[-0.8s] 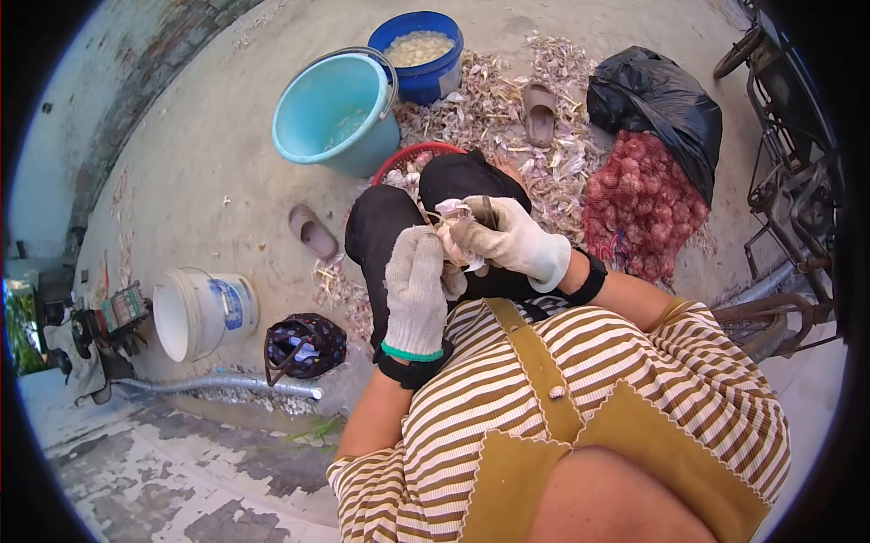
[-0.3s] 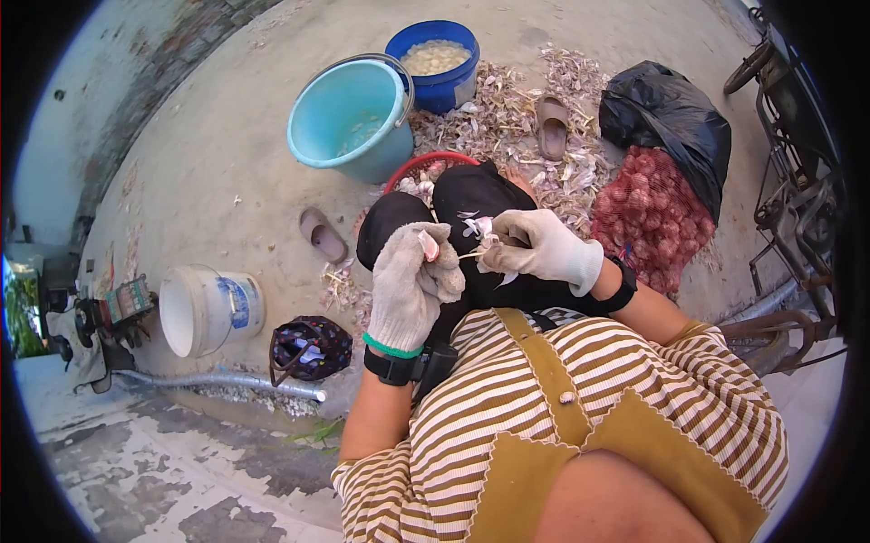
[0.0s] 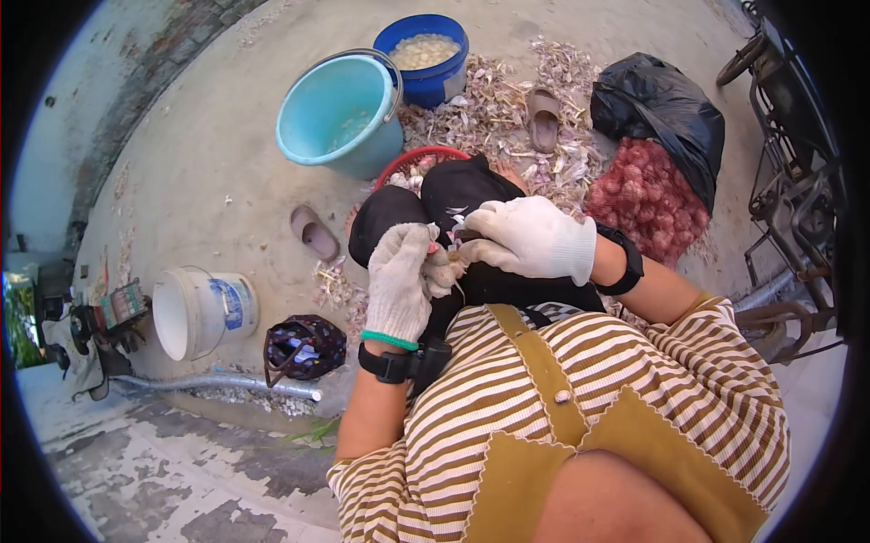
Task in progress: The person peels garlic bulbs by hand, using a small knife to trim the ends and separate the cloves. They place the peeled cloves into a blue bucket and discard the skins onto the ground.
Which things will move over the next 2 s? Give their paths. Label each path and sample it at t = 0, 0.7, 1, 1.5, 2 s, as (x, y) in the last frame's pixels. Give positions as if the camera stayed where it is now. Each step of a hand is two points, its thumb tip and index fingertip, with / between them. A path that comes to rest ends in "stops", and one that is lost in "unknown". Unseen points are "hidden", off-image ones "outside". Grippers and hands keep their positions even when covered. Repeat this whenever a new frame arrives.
garlic bulb with cloves: (438, 254) (442, 264) (439, 264) (445, 253) (451, 267)
small knife: (465, 235) (451, 250) (462, 245) (455, 235) (458, 253)
left hand: (415, 229)/(430, 233) (430, 243)/(441, 260) (416, 245)/(445, 249) (427, 234)/(436, 243) (443, 250)/(452, 259)
right hand: (475, 255)/(475, 236) (469, 279)/(461, 269) (471, 246)/(468, 265) (479, 255)/(482, 232) (479, 260)/(480, 250)

